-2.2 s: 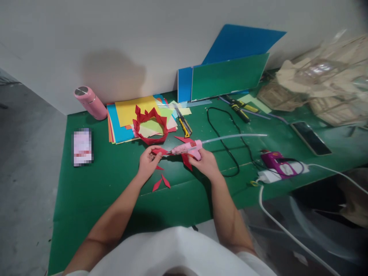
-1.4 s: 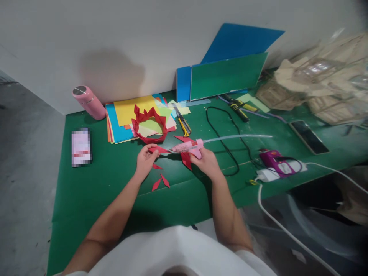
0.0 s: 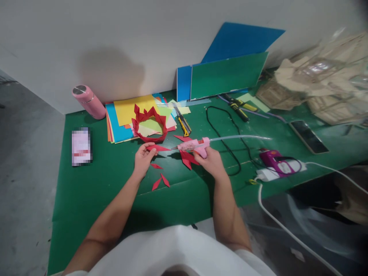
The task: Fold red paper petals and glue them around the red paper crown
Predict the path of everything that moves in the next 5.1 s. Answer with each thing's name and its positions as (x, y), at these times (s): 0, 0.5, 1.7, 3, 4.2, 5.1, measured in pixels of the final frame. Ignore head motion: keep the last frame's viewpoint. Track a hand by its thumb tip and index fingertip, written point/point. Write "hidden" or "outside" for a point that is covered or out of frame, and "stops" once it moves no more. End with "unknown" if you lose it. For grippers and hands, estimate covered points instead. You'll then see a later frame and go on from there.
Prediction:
folded red paper petal: (158, 148) (156, 149) (156, 149) (150, 140) (158, 125) (152, 135)
left hand: (157, 148)/(153, 144) (151, 147)/(150, 144) (151, 147)/(152, 145) (153, 144)/(144, 138) (150, 144)/(150, 141) (150, 144)/(150, 140)
right hand: (194, 153)/(198, 155) (195, 147)/(198, 150) (157, 146)/(155, 148) (151, 138)/(150, 139) (163, 122)/(164, 123) (156, 134)/(156, 134)

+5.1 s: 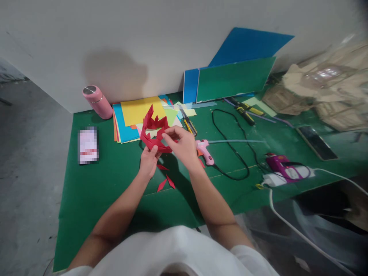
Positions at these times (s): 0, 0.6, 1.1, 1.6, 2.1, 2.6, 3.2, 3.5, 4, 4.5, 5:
left hand: (157, 144)/(156, 141) (155, 144)/(153, 140) (155, 143)/(151, 139) (155, 143)/(151, 139) (154, 144)/(151, 141) (155, 144)/(152, 140) (156, 144)/(152, 141) (155, 144)/(152, 141) (154, 144)/(151, 139) (148, 140)/(137, 134) (160, 168)/(165, 162)
right hand: (164, 135)/(164, 135) (161, 136)/(161, 136) (159, 135)/(159, 135) (157, 142)/(156, 128) (155, 144)/(156, 125) (157, 144)/(157, 123) (157, 144)/(159, 125) (157, 144)/(159, 124) (154, 146)/(160, 123) (210, 144)/(208, 144) (199, 151)/(204, 150)

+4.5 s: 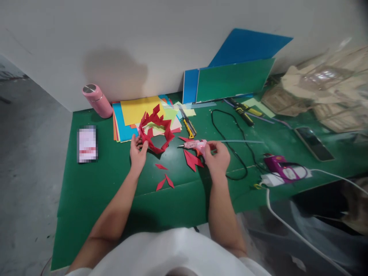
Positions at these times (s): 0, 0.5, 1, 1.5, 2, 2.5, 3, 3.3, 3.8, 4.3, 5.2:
pink hot glue gun: (198, 146) (198, 146) (201, 141) (191, 148) (186, 151) (186, 150) (187, 149) (188, 149) (189, 149) (195, 144) (199, 142)
small folded red paper petal: (161, 166) (162, 167) (165, 166) (163, 160) (164, 162) (164, 162) (162, 160) (162, 160) stops
left hand: (147, 140)/(136, 133) (159, 167)/(164, 162) (162, 165)/(162, 167) (160, 160)/(160, 159) (160, 162)/(160, 161) (160, 161)/(160, 161) (158, 161)/(158, 160) (158, 160)/(157, 160) (156, 159)/(155, 160) (154, 160)/(154, 159) (153, 160)/(153, 160)
right hand: (208, 144)/(207, 144) (198, 151)/(202, 150) (202, 147)/(205, 144) (186, 157)/(194, 155) (186, 156)/(191, 157) (188, 155)/(191, 156) (190, 155)/(192, 156) (190, 154)/(193, 157) (191, 154)/(195, 157) (202, 146)/(203, 146) (205, 145)/(206, 146)

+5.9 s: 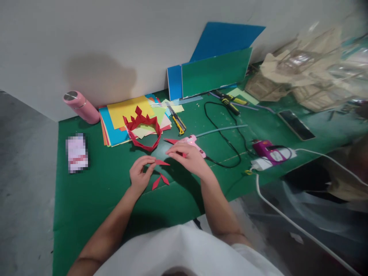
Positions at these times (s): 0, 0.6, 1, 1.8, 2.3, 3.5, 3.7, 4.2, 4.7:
red paper crown: (143, 132) (143, 132) (143, 132) (143, 132) (144, 135) (145, 141) stops
small folded red paper petal: (162, 163) (165, 169) (160, 160) (155, 155) (159, 152) (152, 151) stops
left hand: (154, 163)/(155, 163) (160, 165)/(159, 163) (147, 156)/(142, 155) (135, 153)/(139, 152) (143, 149)/(144, 149) (154, 154)/(147, 151) stops
right hand: (170, 153)/(167, 156) (160, 167)/(161, 162) (157, 156)/(151, 143) (153, 149)/(149, 146) (156, 148)/(154, 146) (157, 143)/(154, 143) (157, 144)/(153, 143) (156, 145)/(152, 145) (155, 146)/(152, 145)

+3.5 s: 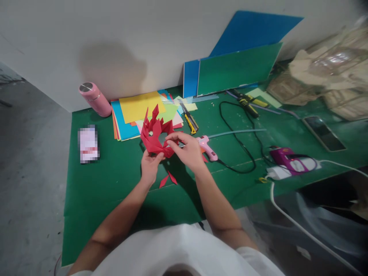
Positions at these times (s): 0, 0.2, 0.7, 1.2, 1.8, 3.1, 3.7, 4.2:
red paper crown: (158, 137) (157, 137) (157, 137) (156, 137) (156, 137) (156, 136) (157, 133) (158, 125)
left hand: (164, 152)/(157, 147) (164, 152)/(157, 147) (163, 152)/(156, 147) (162, 152)/(155, 146) (162, 152)/(155, 146) (160, 152)/(152, 146) (158, 149)/(150, 144) (155, 158)/(149, 155)
right hand: (169, 140)/(166, 140) (169, 141)/(165, 141) (168, 143)/(164, 142) (167, 143)/(163, 142) (166, 143)/(162, 142) (164, 151)/(156, 136) (162, 148)/(154, 134) (158, 141)/(153, 126)

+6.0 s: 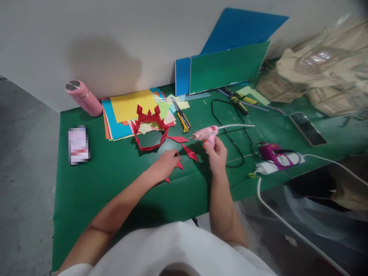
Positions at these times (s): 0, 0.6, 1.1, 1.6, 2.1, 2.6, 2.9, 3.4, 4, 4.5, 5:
pink hot glue gun: (207, 134) (196, 142) (192, 143) (192, 143) (193, 143) (193, 143) (198, 132) (181, 135) (184, 139) (194, 141) (190, 141)
large folded red paper petal: (178, 163) (167, 152) (167, 153) (167, 152) (167, 152) (167, 152) (169, 158) (194, 161) (199, 167) (203, 171) hidden
left hand: (182, 159)/(182, 161) (167, 146)/(163, 147) (166, 144)/(160, 149) (165, 144)/(159, 149) (164, 145)/(159, 149) (165, 144)/(159, 149) (169, 148)/(165, 151) (192, 154)/(188, 153) (193, 162)/(188, 162) (196, 164)/(192, 164) unknown
right hand: (205, 142)/(205, 139) (192, 148)/(200, 150) (189, 148)/(195, 148) (192, 148)/(196, 148) (191, 148)/(197, 150) (191, 148)/(198, 151) (193, 145)/(194, 142) (194, 154)/(194, 139) (225, 148)/(224, 150) (207, 152)/(188, 148) (190, 151)/(182, 155)

